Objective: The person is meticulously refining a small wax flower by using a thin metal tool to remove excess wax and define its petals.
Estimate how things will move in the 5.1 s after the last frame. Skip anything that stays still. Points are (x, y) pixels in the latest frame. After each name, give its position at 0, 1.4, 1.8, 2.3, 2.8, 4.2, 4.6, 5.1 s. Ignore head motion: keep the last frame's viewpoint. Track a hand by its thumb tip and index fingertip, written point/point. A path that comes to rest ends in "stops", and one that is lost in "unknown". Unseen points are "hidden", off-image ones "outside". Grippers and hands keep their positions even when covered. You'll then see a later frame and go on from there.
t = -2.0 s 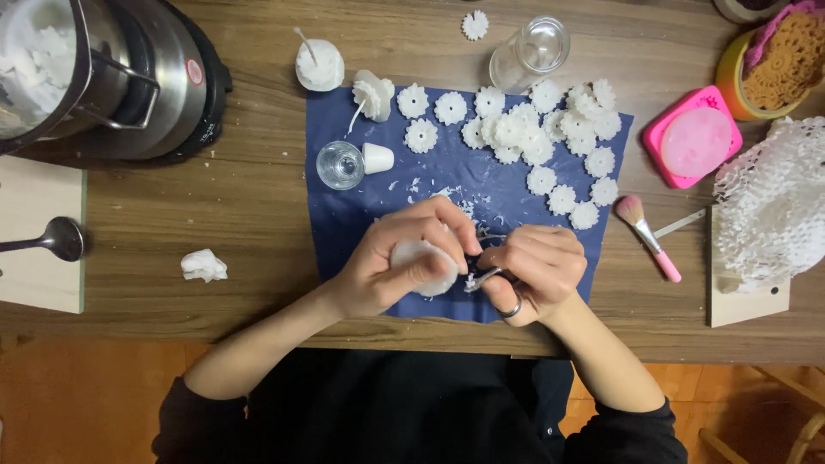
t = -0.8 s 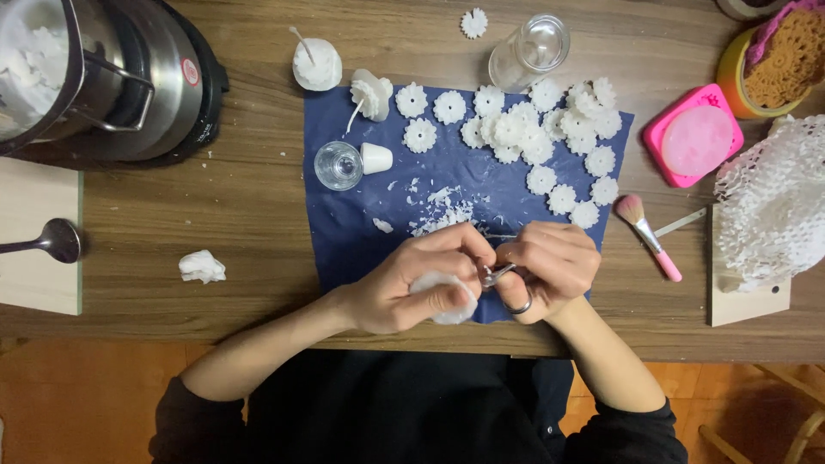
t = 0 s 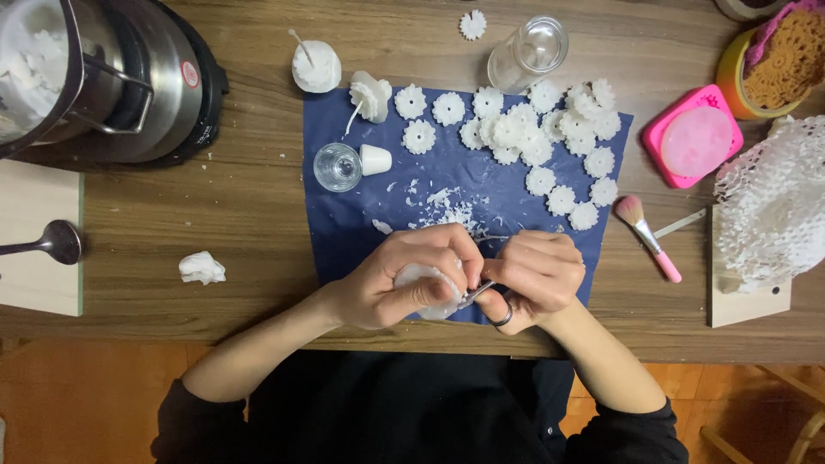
white wax flower piece: (428, 289) (428, 287) (436, 284) (429, 286) (426, 289) (449, 288) (426, 281) (426, 283)
small metal scissors: (487, 286) (488, 283) (493, 279) (493, 277) (490, 283) (495, 271) (493, 267) (489, 277)
left hand: (455, 290)/(461, 308) (459, 291)/(458, 308) (467, 304)/(459, 309) (457, 289)/(464, 291) (458, 287)/(462, 307) (474, 307)/(478, 315) (451, 285)/(462, 282) (454, 277)/(466, 292)
right hand: (481, 296)/(483, 282) (478, 292)/(480, 281) (480, 287)/(485, 279) (481, 290)/(484, 274) (478, 294)/(482, 279) (483, 282)/(487, 271) (491, 275)/(480, 269) (487, 281)/(480, 275)

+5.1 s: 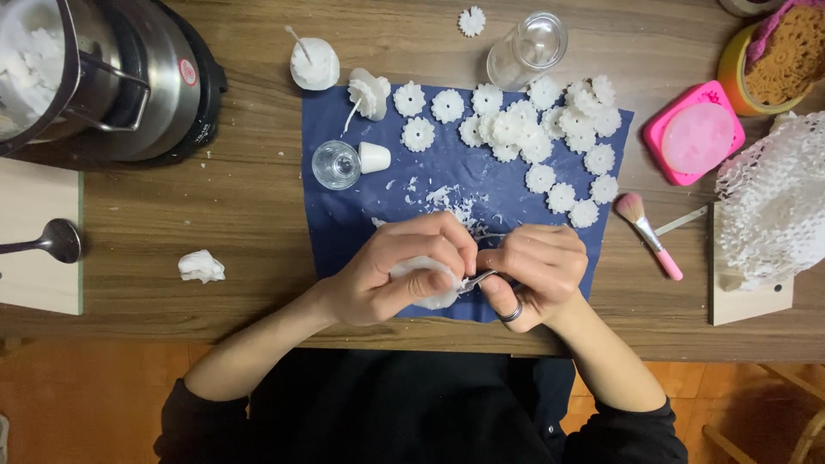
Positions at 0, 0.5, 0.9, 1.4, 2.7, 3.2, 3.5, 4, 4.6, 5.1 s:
left hand: (453, 275)/(465, 290) (456, 279)/(467, 294) (456, 279)/(467, 292) (459, 281)/(465, 291) (469, 289)/(453, 303) (434, 259)/(444, 261) (447, 253)/(462, 268) (451, 264)/(459, 284) (455, 274)/(460, 287) (456, 272)/(464, 287)

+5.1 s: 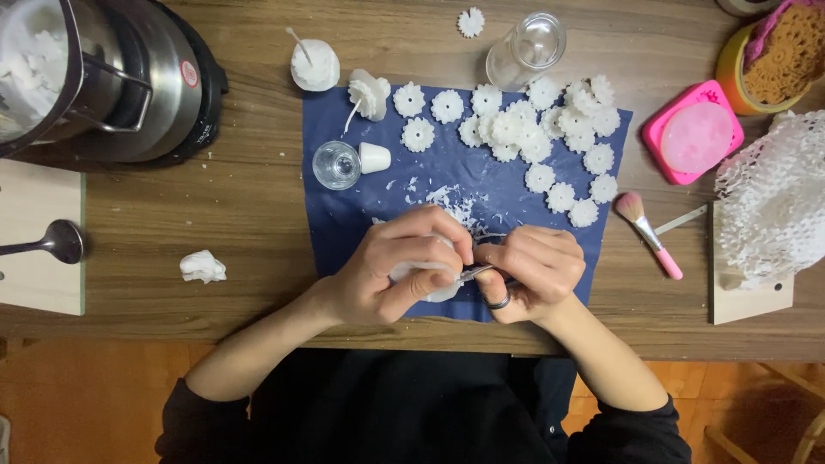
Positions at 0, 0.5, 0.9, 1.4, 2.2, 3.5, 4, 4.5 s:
white wax flower piece: (427, 276) (427, 273) (429, 284) (430, 282) (429, 280) (430, 259) (430, 269) (432, 276)
left hand: (456, 270)/(464, 286) (457, 274)/(465, 286) (459, 274)/(469, 289) (463, 275)/(471, 288) (458, 271)/(469, 282) (461, 276)/(463, 278) (442, 267)/(449, 266) (454, 267)/(466, 278)

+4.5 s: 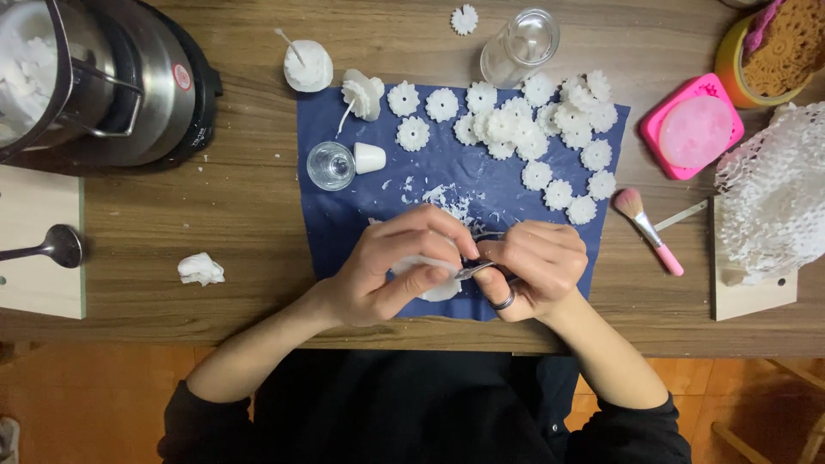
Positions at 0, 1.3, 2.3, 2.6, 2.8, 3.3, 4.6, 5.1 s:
white wax flower piece: (425, 276) (442, 285) (426, 282) (428, 283) (441, 283) (421, 260) (427, 288) (420, 276)
left hand: (447, 267)/(460, 278) (467, 296)/(454, 300) (448, 274)/(457, 292) (454, 277)/(457, 294) (463, 295)/(456, 302) (431, 241)/(452, 258) (456, 287)/(457, 295) (434, 266)/(445, 270)

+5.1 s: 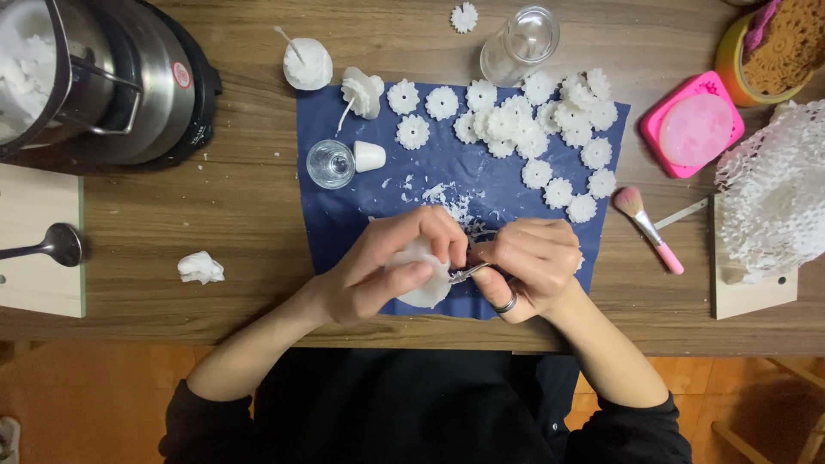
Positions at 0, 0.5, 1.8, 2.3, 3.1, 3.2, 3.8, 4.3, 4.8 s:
white wax flower piece: (419, 275) (419, 280) (434, 278) (425, 284) (431, 288) (432, 288) (426, 272) (423, 264) (426, 276)
left hand: (433, 264)/(445, 268) (443, 270)/(457, 286) (459, 281)/(458, 292) (451, 278)/(457, 286) (460, 282)/(450, 293) (459, 285)/(448, 294) (442, 267)/(448, 264) (444, 259)/(452, 272) (450, 273)/(452, 288)

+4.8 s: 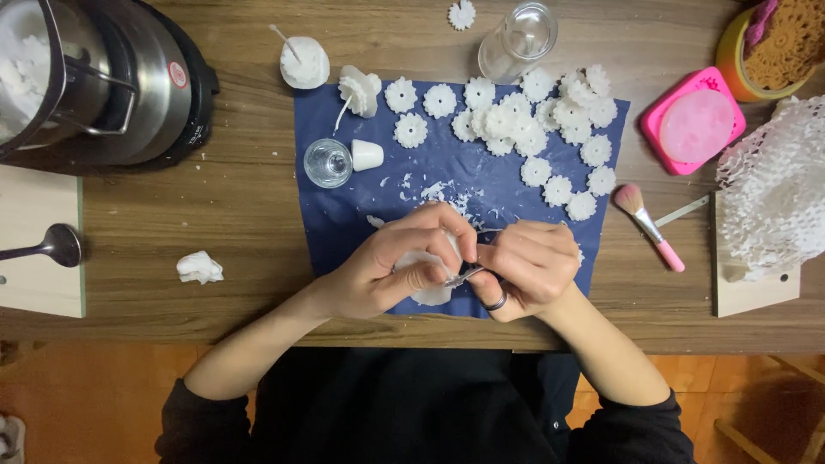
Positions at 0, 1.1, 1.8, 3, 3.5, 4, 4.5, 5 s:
left hand: (448, 272)/(450, 287) (443, 258)/(450, 283) (443, 273)/(450, 297) (451, 271)/(460, 283) (457, 277)/(462, 286) (448, 273)/(457, 282) (455, 283)/(456, 295) (459, 286)/(447, 295)

